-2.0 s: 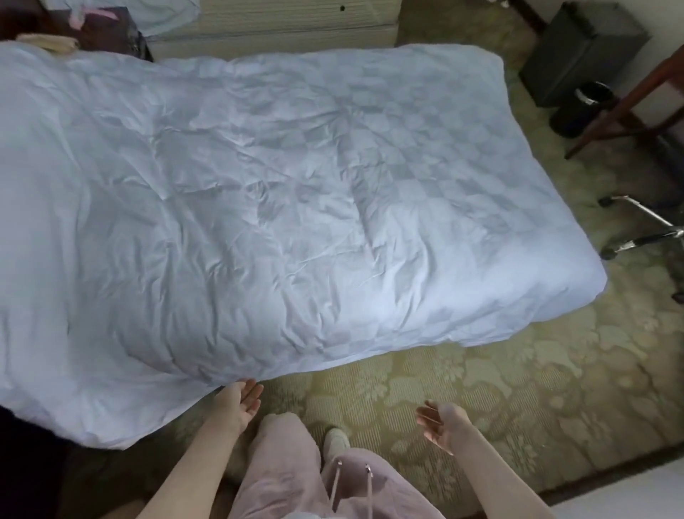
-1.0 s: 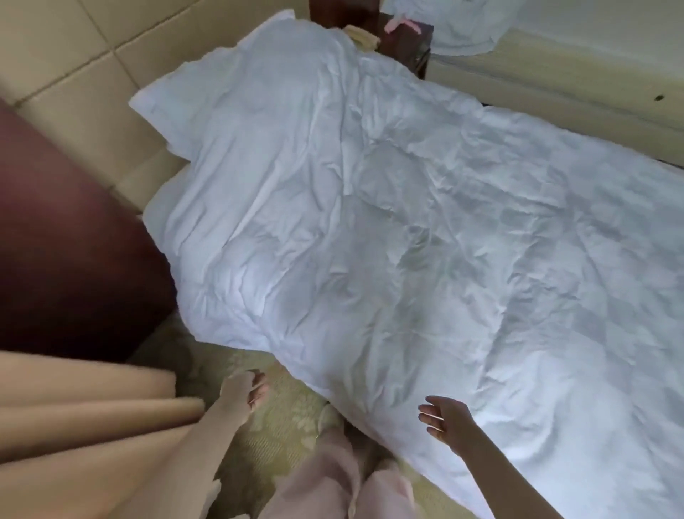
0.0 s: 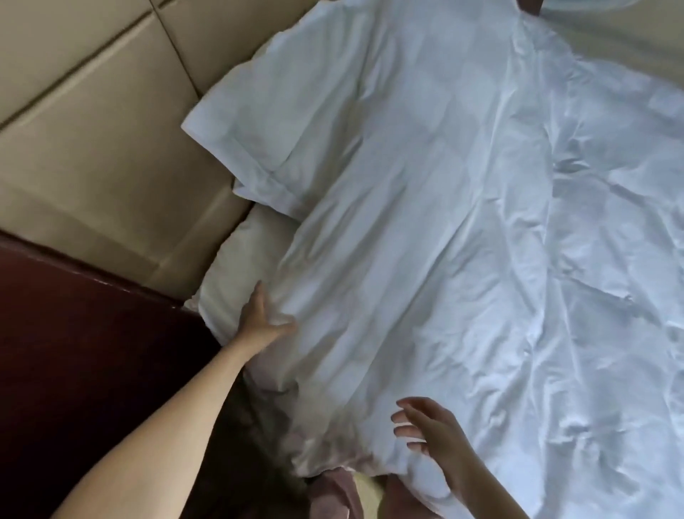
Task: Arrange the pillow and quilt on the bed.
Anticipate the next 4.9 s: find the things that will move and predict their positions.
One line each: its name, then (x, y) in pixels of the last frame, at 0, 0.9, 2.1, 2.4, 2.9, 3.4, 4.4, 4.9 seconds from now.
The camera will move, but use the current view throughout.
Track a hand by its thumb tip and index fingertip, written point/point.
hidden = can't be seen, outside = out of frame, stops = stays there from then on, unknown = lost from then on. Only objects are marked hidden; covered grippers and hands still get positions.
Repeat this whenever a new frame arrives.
white checkered quilt: (513, 278) (498, 262) (558, 314) (566, 347) (582, 361) (535, 353) (554, 363) (539, 366)
left hand: (299, 321)/(261, 281) (188, 281)/(170, 284) outside (427, 424)/(402, 414) (458, 449)/(434, 436) (339, 398)/(335, 396) (374, 375)/(364, 373) (342, 360)/(337, 358)
right hand: (407, 409)/(396, 407) (374, 351)/(363, 346) (635, 469)/(636, 470) (625, 472)/(629, 486) (603, 502)/(586, 513) (496, 474)/(485, 478) outside (592, 500)/(591, 509)

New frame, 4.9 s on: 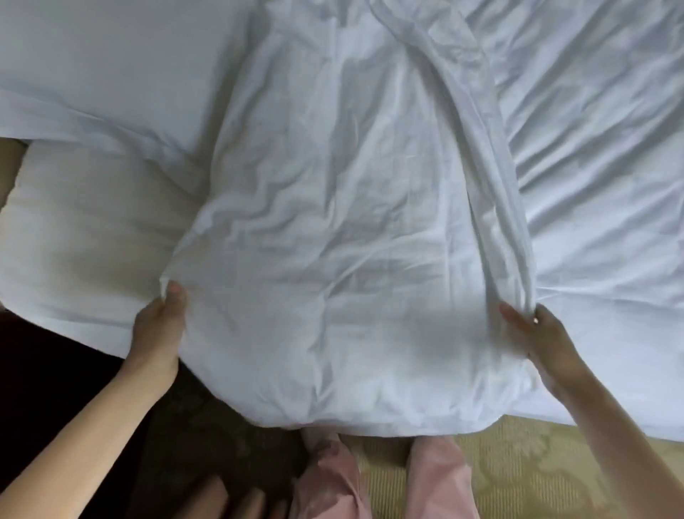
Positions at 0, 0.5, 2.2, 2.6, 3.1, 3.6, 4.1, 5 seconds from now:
white checkered quilt: (449, 219) (436, 181) (455, 25) (457, 38) (460, 55) (462, 72) (494, 121) (566, 191)
left hand: (168, 279)/(179, 284) (174, 227)/(200, 248) outside unknown
right hand: (498, 309)/(501, 319) (481, 248)/(514, 236) outside unknown

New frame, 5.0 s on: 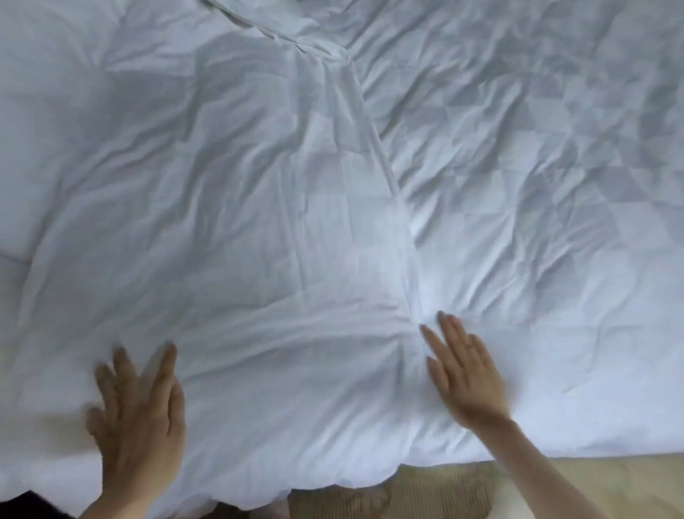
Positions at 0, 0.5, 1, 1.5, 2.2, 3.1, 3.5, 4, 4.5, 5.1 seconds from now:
white checkered quilt: (395, 235) (455, 188) stops
left hand: (176, 383)/(175, 348) (571, 392)/(551, 354) (681, 322)/(664, 296) outside outside outside outside outside outside (580, 13)/(585, 34)
right hand: (431, 357)/(426, 327) (674, 363)/(651, 334) outside outside outside outside outside outside outside (456, 16)/(438, 26)

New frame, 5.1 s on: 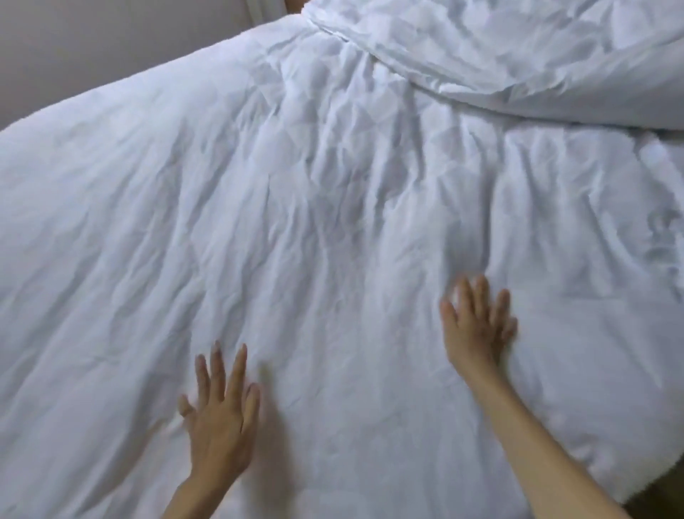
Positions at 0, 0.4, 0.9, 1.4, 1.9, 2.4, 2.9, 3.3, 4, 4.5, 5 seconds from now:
white checkered quilt: (342, 268) (342, 268) (342, 268) (342, 268) (342, 268) outside outside outside outside outside (657, 202)
left hand: (252, 385)/(238, 343) (208, 326)/(189, 311) (570, 242)/(549, 213) (672, 241)/(609, 229) outside outside outside outside outside outside outside
right hand: (444, 301)/(458, 280) (398, 347)/(389, 317) (569, 351)/(531, 362) outside outside outside outside outside outside outside outside

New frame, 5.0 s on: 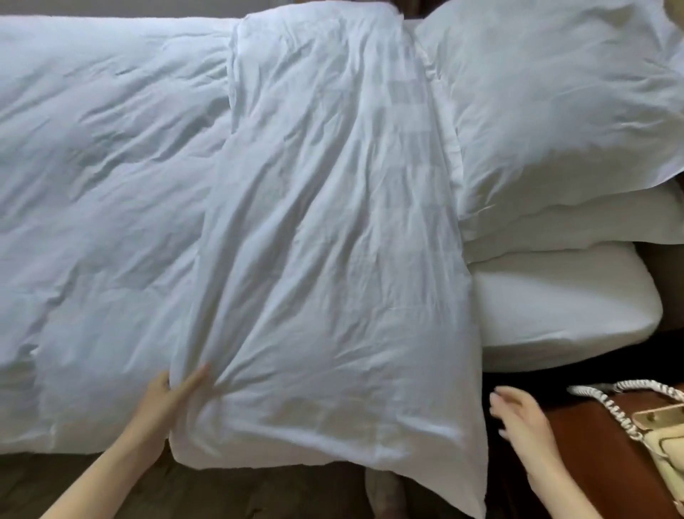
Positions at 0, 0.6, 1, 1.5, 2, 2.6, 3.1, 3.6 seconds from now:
white checkered quilt: (235, 235) (271, 241) (274, 247) (249, 244) (248, 255) (220, 245) (210, 238) (180, 210)
left hand: (215, 360)/(206, 364) (183, 329)/(208, 338) (231, 357)/(233, 359) (237, 327)/(236, 338) (201, 400)/(214, 417) (166, 480)/(178, 502) (229, 358)/(236, 362) (32, 418)/(49, 422)
right hand: (486, 393)/(487, 389) (562, 241)/(537, 266) (547, 296)/(533, 328) (464, 275)/(468, 297) (475, 335)/(475, 348) (495, 380)/(517, 369) (452, 318)/(480, 323) (279, 298)/(296, 298)

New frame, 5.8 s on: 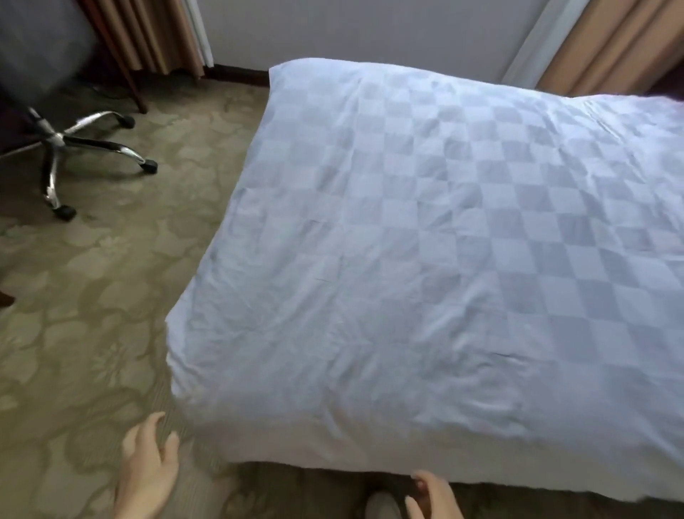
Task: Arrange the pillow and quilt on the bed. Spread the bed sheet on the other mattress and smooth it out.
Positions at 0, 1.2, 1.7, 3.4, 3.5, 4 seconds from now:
left hand: (171, 441)/(165, 421) (537, 340)/(534, 348) (618, 491)/(625, 500) outside unknown
right hand: (421, 477)/(421, 456) outside outside unknown

